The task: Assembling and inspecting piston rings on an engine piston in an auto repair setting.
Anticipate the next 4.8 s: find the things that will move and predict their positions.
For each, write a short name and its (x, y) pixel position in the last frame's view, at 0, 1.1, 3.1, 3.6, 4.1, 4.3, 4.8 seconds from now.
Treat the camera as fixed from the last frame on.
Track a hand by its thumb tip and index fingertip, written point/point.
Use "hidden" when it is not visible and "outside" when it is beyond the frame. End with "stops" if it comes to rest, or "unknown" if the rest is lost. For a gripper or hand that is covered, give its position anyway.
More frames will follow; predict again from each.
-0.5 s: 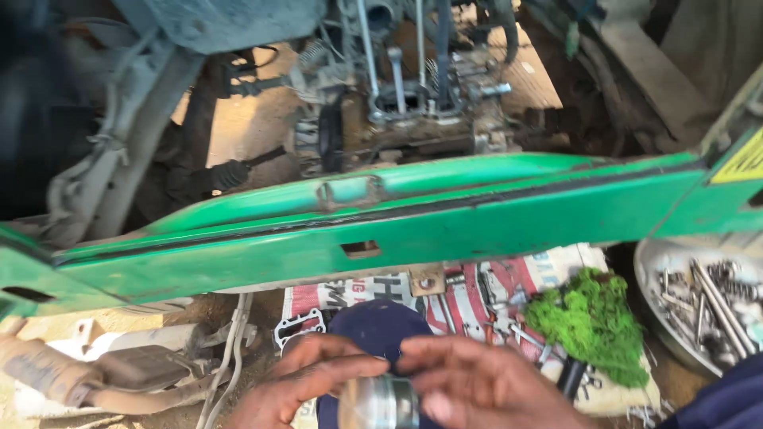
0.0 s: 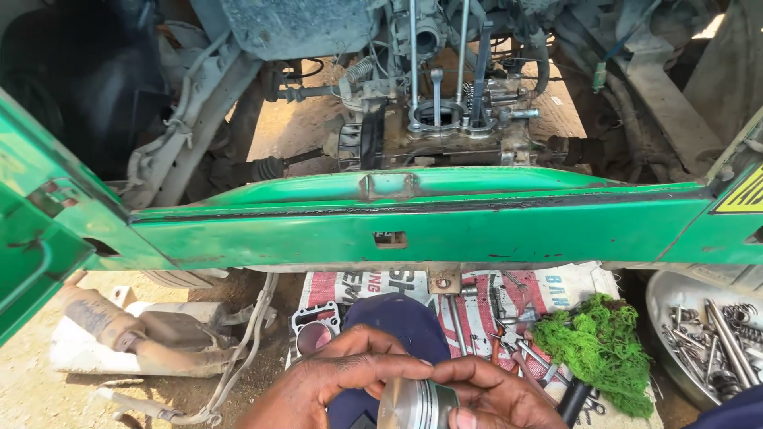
metal engine piston: (416, 405) (432, 372) (511, 404) (512, 406) (494, 395) (479, 391) (467, 390)
thin piston ring: hidden hidden outside outside (556, 409) (511, 370) (489, 370)
left hand: outside/(424, 368) (384, 376)/(389, 339) (492, 416)/(488, 365) (497, 422)/(480, 364) (451, 401)/(454, 364) (460, 404)/(448, 362) (462, 419)/(430, 360)
right hand: (458, 407)/(433, 370) (477, 391)/(467, 367) outside unknown

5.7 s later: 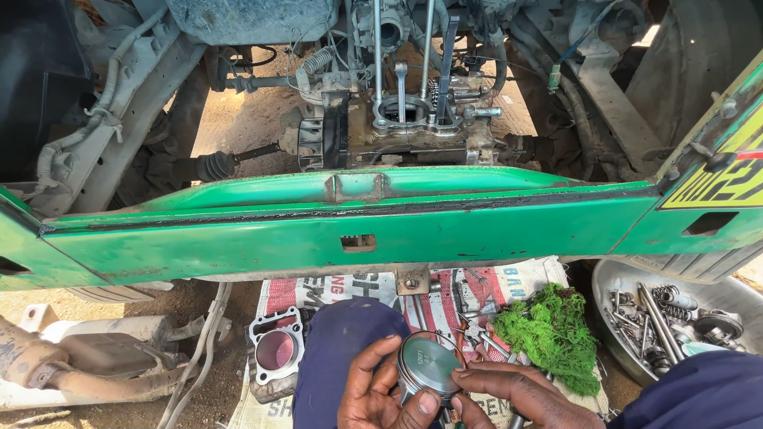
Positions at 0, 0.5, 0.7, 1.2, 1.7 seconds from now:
left hand: (427, 390)/(397, 338) (430, 396)/(408, 348) (430, 398)/(407, 350) (422, 400)/(401, 349) (423, 400)/(400, 344)
right hand: (463, 400)/(462, 380) (471, 402)/(465, 374) (467, 405)/(460, 370) (462, 407)/(464, 360) (461, 403)/(460, 362)

